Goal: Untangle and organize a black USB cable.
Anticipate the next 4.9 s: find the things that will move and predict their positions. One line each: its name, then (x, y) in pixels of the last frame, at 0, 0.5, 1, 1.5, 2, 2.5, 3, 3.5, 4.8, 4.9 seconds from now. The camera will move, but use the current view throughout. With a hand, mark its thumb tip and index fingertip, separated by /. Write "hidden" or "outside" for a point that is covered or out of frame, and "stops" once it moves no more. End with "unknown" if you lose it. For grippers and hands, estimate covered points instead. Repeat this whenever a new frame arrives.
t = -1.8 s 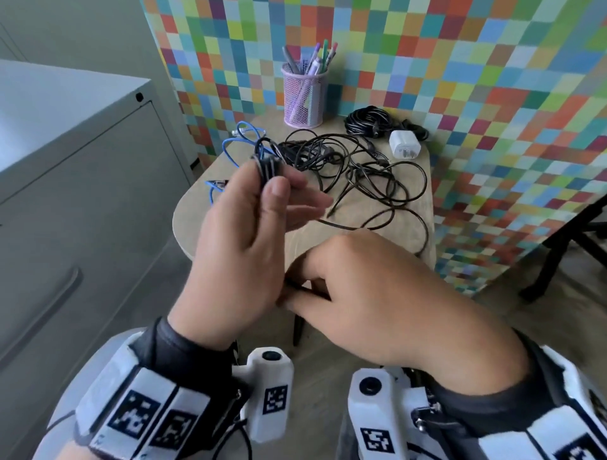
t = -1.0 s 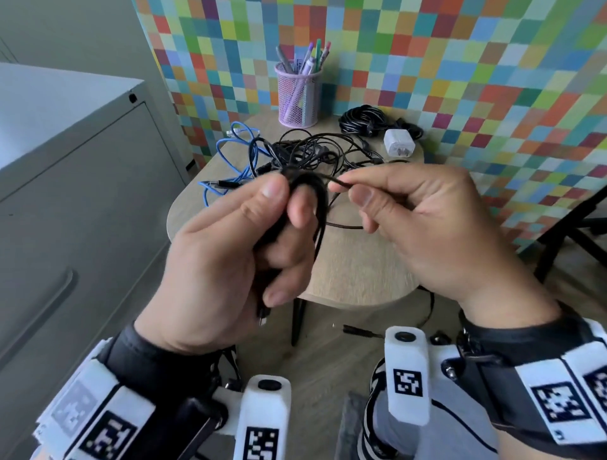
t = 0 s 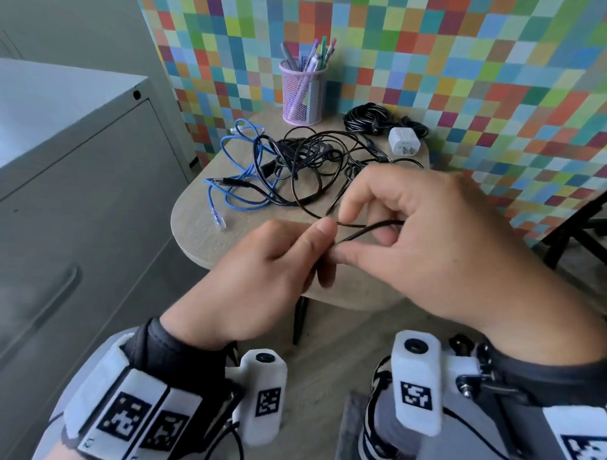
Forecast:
black USB cable: (353, 235) (350, 245) (334, 234) (310, 210) (313, 191) (291, 197) (293, 191) (302, 192) (310, 195) (315, 197)
left hand: (336, 217)/(323, 281) (334, 215)/(337, 256) (305, 198)/(314, 239) (292, 180)/(309, 213) (284, 169)/(292, 206) (241, 160)/(266, 190) (249, 164)/(275, 192) (262, 174)/(285, 183) (279, 177)/(298, 187) (286, 183)/(307, 189)
right hand: (328, 254)/(344, 224) (351, 199)/(358, 240) (341, 198)/(329, 189) (313, 228)/(311, 186) (317, 207)/(329, 181) (335, 200)/(320, 190) (294, 225)/(305, 180) (329, 211)/(338, 173) (323, 213)/(311, 197) (329, 205)/(314, 190)

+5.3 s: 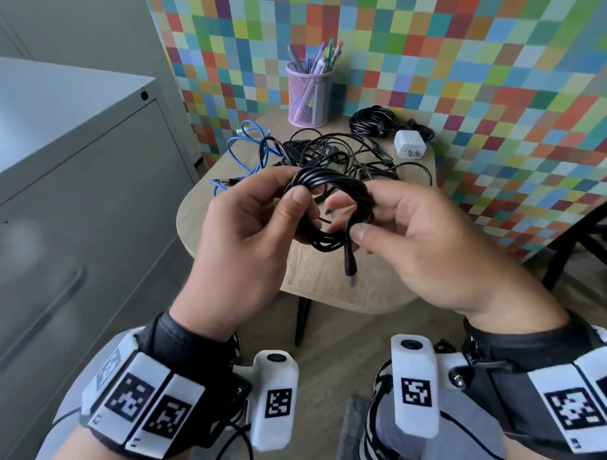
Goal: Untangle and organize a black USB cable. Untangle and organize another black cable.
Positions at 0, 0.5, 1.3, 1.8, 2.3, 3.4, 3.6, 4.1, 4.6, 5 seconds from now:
black USB cable: (329, 205) (323, 204) (324, 207) (315, 214) (312, 214) (344, 194) (357, 185) (367, 107) (351, 107) (348, 123)
left hand: (303, 191)/(324, 199) (296, 190)/(317, 189) (335, 212)/(305, 234) (305, 212)/(297, 212) (307, 214)/(299, 213) (317, 210)/(316, 200) (344, 222)/(324, 163) (356, 128)/(367, 107) (342, 99)/(350, 98) (343, 129)/(340, 124)
right hand: (348, 229)/(327, 205) (348, 208)/(338, 172) (342, 211)/(330, 183) (333, 216)/(320, 195) (327, 217)/(319, 197) (367, 193)/(369, 179) (381, 185)/(385, 165) (405, 182)/(401, 166) (387, 208)/(383, 205) (387, 209)/(389, 207)

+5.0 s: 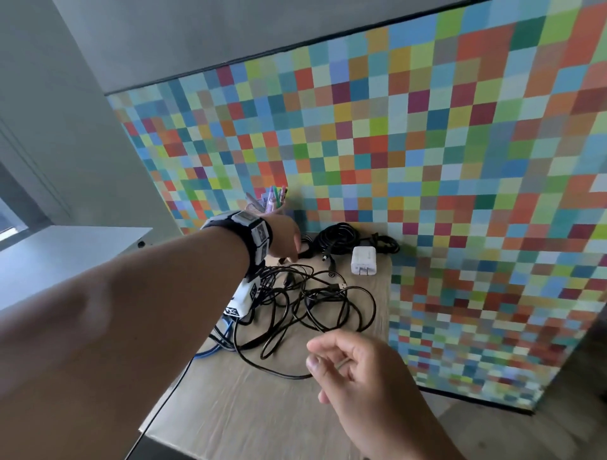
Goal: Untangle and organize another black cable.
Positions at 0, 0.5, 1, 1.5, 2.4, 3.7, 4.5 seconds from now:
long black cable: (321, 311) (321, 311) (321, 311) (307, 362) (285, 419) (304, 365) (283, 354)
left hand: (298, 255)/(299, 248) (268, 276)/(273, 274) (251, 393)/(267, 347) (229, 425)/(266, 399) (250, 388)/(249, 371) (206, 376)/(242, 373) (197, 331)/(224, 331)
right hand: (308, 358)/(308, 357) (305, 367)/(307, 342) (280, 391)/(274, 407) (333, 353)/(329, 309) (282, 403)/(274, 352) (333, 328)/(310, 307) (313, 347)/(316, 347)

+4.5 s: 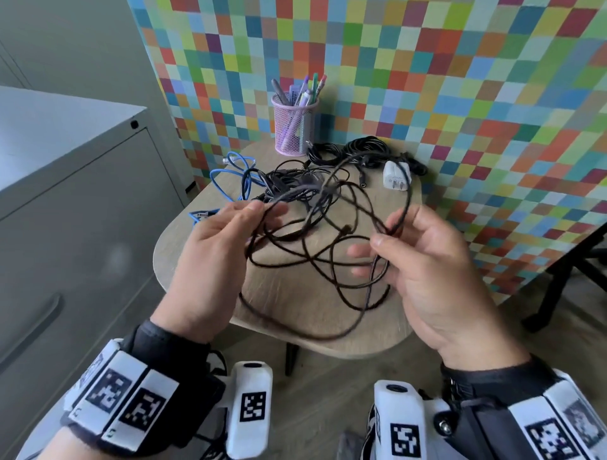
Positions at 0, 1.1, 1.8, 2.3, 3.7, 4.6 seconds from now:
long black cable: (327, 247) (344, 257) (338, 255) (320, 246) (319, 225) (307, 230)
left hand: (256, 206)/(285, 211) (334, 264)/(322, 214) (314, 255)/(294, 264) (281, 214)/(287, 256) (278, 215)/(287, 247) (257, 221)/(283, 233)
right hand: (374, 237)/(386, 233) (369, 240)/(363, 208) (421, 215)/(418, 194) (410, 225)/(410, 186) (488, 200)/(483, 192) (401, 259)/(401, 262)

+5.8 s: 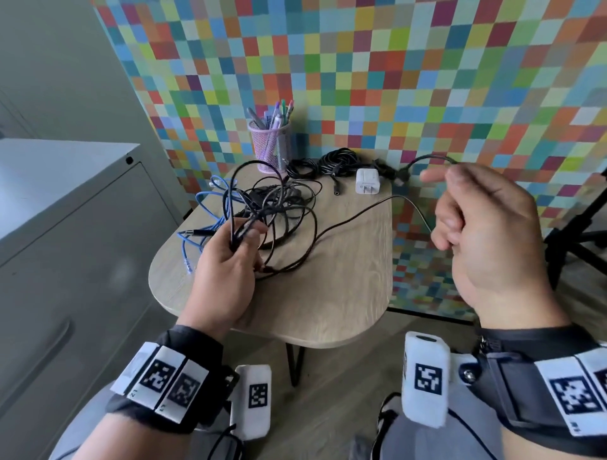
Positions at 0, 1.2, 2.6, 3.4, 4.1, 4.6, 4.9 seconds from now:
long black cable: (280, 228) (270, 238) (337, 249) (364, 225) (261, 215) (243, 235) (255, 225)
left hand: (254, 224)/(265, 227) (262, 262)/(267, 228) (230, 229)/(203, 232) (150, 198)/(167, 207) (204, 245)/(180, 294) (162, 210)/(204, 179) (242, 247)/(269, 222)
right hand: (454, 174)/(427, 178) (303, 247)/(306, 226) (388, 207)/(377, 197) (409, 219)/(389, 219) (312, 224)/(294, 219) (293, 272)/(283, 273) (256, 314)/(243, 309)

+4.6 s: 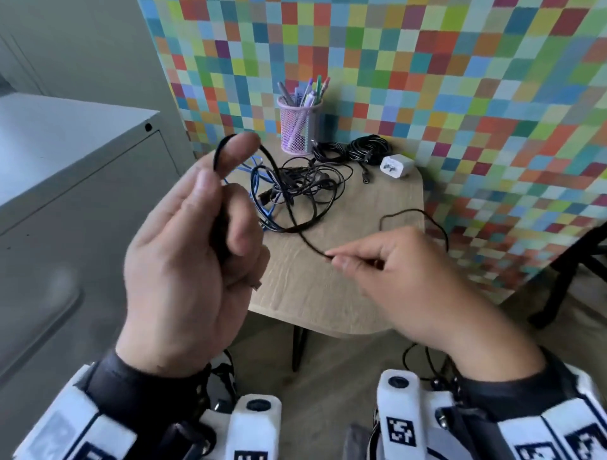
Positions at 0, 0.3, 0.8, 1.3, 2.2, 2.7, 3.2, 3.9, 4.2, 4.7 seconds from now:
long black cable: (289, 213) (301, 204) (334, 264) (282, 241) (300, 227) (295, 224) (307, 265) (300, 237) (330, 267) (278, 217)
left hand: (214, 176)/(261, 147) (292, 227)/(320, 202) (316, 254)/(331, 297) (278, 214)/(304, 194) (273, 217)/(306, 236) (291, 240)/(308, 240) (293, 248)/(286, 288) (303, 247)/(308, 250) (317, 251)/(310, 301) (254, 201)/(268, 219)
right hand: (332, 258)/(320, 258) (292, 299)/(277, 293) (371, 241)/(367, 237) (294, 281)/(302, 300) (370, 228)/(356, 230) (287, 299)/(279, 300) (352, 235)/(346, 230) (296, 291)/(304, 306) (325, 263)/(325, 263) (302, 267)/(294, 276)

